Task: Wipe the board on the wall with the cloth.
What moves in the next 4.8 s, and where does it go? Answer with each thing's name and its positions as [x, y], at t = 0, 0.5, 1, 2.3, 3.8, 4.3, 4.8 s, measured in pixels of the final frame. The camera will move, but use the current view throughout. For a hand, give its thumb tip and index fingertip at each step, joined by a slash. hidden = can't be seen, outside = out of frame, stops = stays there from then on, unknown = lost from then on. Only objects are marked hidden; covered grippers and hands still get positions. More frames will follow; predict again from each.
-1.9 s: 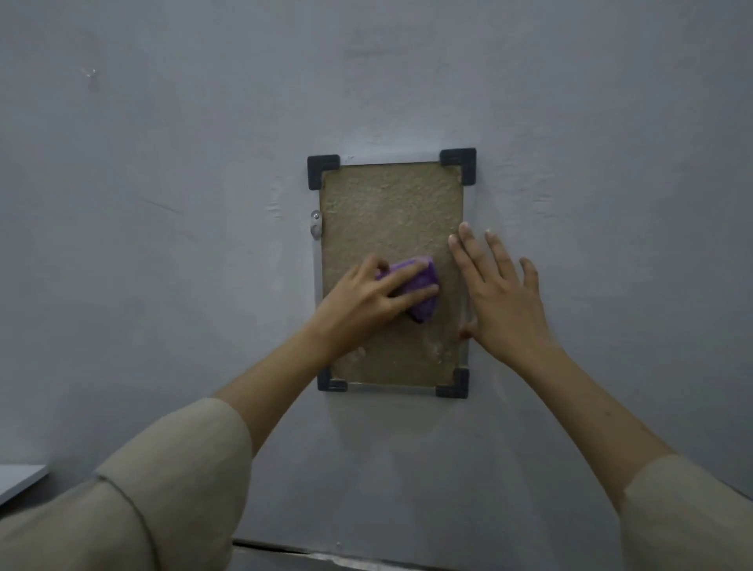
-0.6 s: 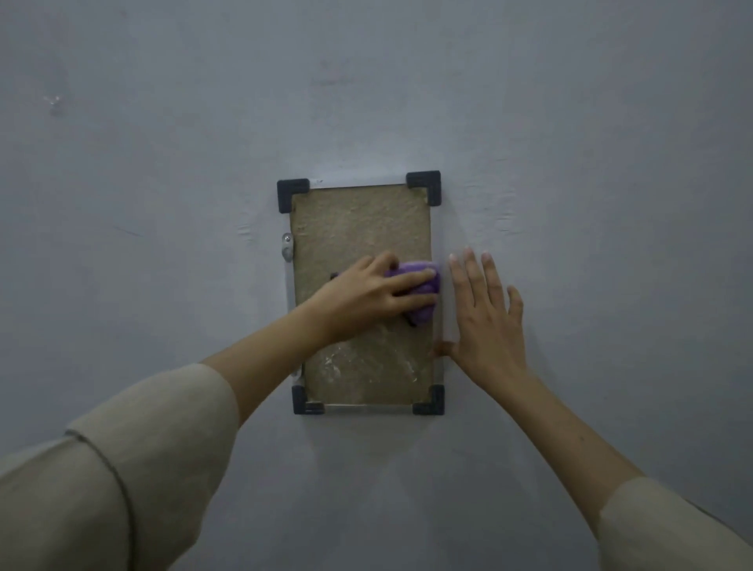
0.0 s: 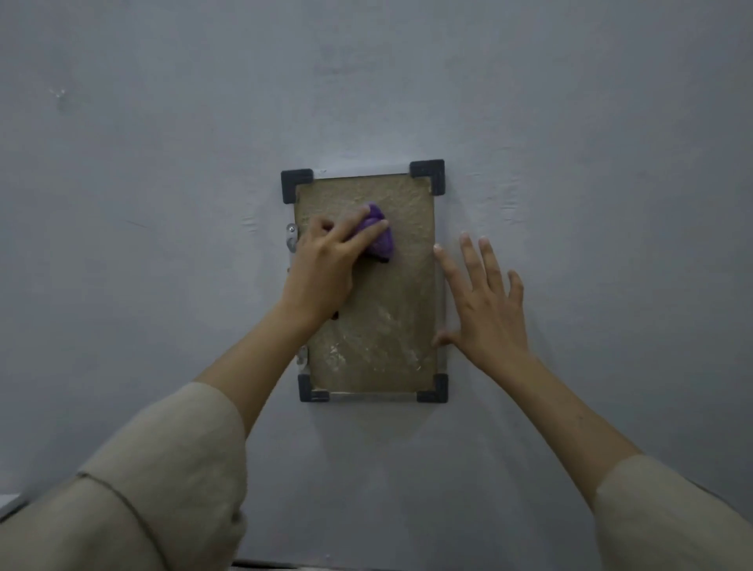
purple cloth: [372, 234] [356, 246] [370, 285] [312, 280] [314, 340] [314, 351] [324, 389]
left hand: [352, 256]/[379, 224] [333, 268]/[361, 233] [352, 300]/[387, 276] [289, 302]/[315, 268] [280, 360]/[320, 334] [282, 378]/[321, 345] [288, 412]/[332, 388]

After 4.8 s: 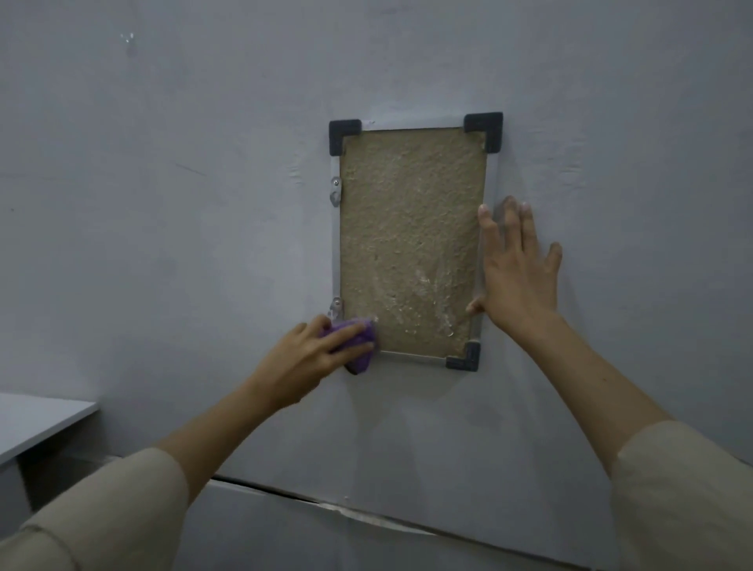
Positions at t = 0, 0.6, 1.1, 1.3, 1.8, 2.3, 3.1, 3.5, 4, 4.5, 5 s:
purple cloth: [354, 344] [357, 295] [376, 309] [368, 283] [370, 248] [408, 248] [434, 296] [456, 316] [425, 247] [428, 239] [465, 329]
left hand: [319, 360]/[362, 343] [331, 318]/[362, 290] [350, 331]/[386, 307] [340, 304]/[371, 276] [351, 273]/[375, 243] [378, 273]/[413, 244] [400, 312]/[441, 299] [428, 335]/[467, 315] [426, 232]/[412, 208] [354, 301]/[355, 231] [343, 317]/[353, 234]
right hand: [468, 307]/[488, 205] [467, 308]/[488, 205] [468, 309]/[488, 204] [468, 307]/[489, 204] [468, 308]/[487, 204] [468, 306]/[487, 204] [469, 306]/[487, 202] [476, 318]/[488, 205] [417, 284]/[425, 217] [435, 288]/[411, 234] [493, 354]/[458, 337]

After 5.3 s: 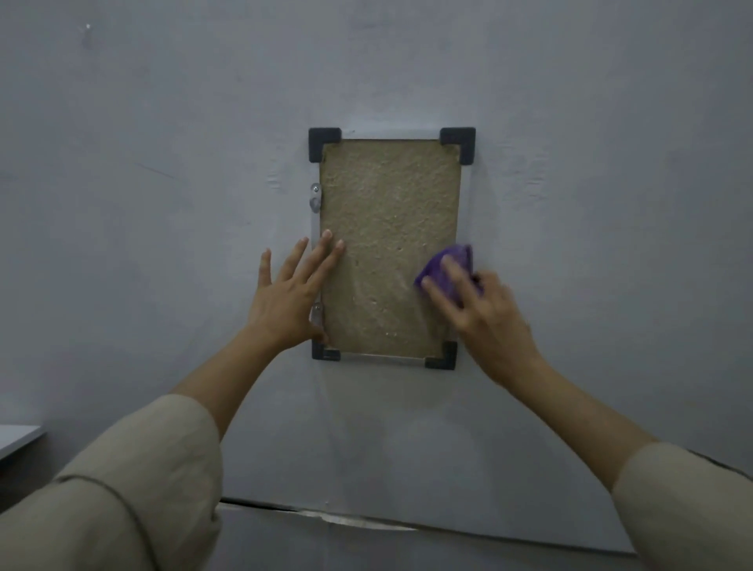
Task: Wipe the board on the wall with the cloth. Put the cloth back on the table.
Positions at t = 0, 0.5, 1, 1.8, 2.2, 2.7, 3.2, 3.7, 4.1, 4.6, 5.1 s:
purple cloth: [447, 274] [435, 344] [445, 286] [405, 270] [377, 268] [344, 297] [412, 352] [450, 298] [441, 279] [343, 305] [107, 384]
left hand: [331, 340]/[336, 240] [331, 336]/[335, 239] [331, 335]/[335, 240] [331, 337]/[334, 240] [326, 324]/[321, 243] [329, 342]/[320, 247] [330, 342]/[319, 245] [330, 339]/[318, 246] [329, 338]/[318, 244] [308, 260]/[325, 275] [91, 333]/[103, 324]
right hand: [465, 302]/[436, 283] [452, 365]/[426, 354] [460, 307]/[432, 292] [412, 300]/[390, 284] [390, 300]/[367, 280] [358, 333]/[328, 309] [436, 375]/[407, 368] [475, 327]/[441, 308] [470, 306]/[437, 284] [344, 317]/[360, 252] [94, 369]/[150, 306]

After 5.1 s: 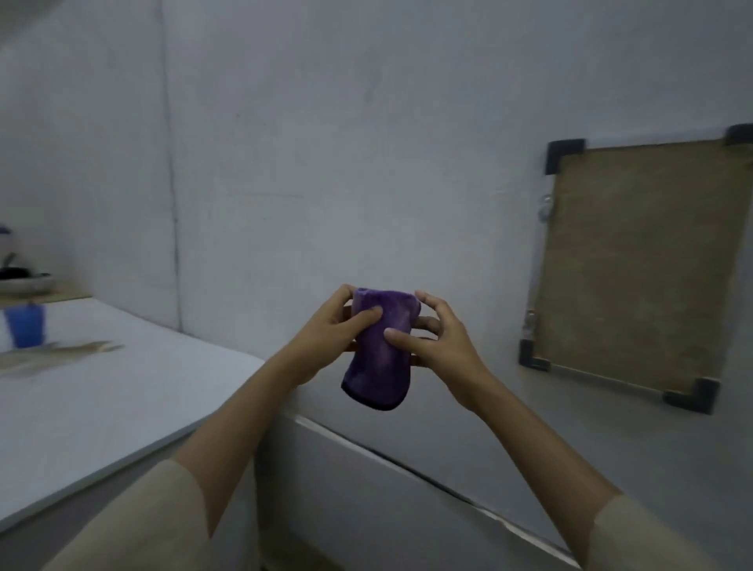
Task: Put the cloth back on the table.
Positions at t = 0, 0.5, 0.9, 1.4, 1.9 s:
purple cloth: [381, 346] [216, 380] [214, 377] [219, 380] [221, 378]
left hand: [379, 307]/[381, 302] [214, 329]/[225, 336] [176, 349]/[184, 340] [193, 384]/[185, 367] [195, 380]/[187, 376]
right hand: [380, 333]/[405, 294] [228, 353]/[222, 347] [235, 357]/[231, 356] [242, 366]/[234, 343] [225, 368]/[239, 357]

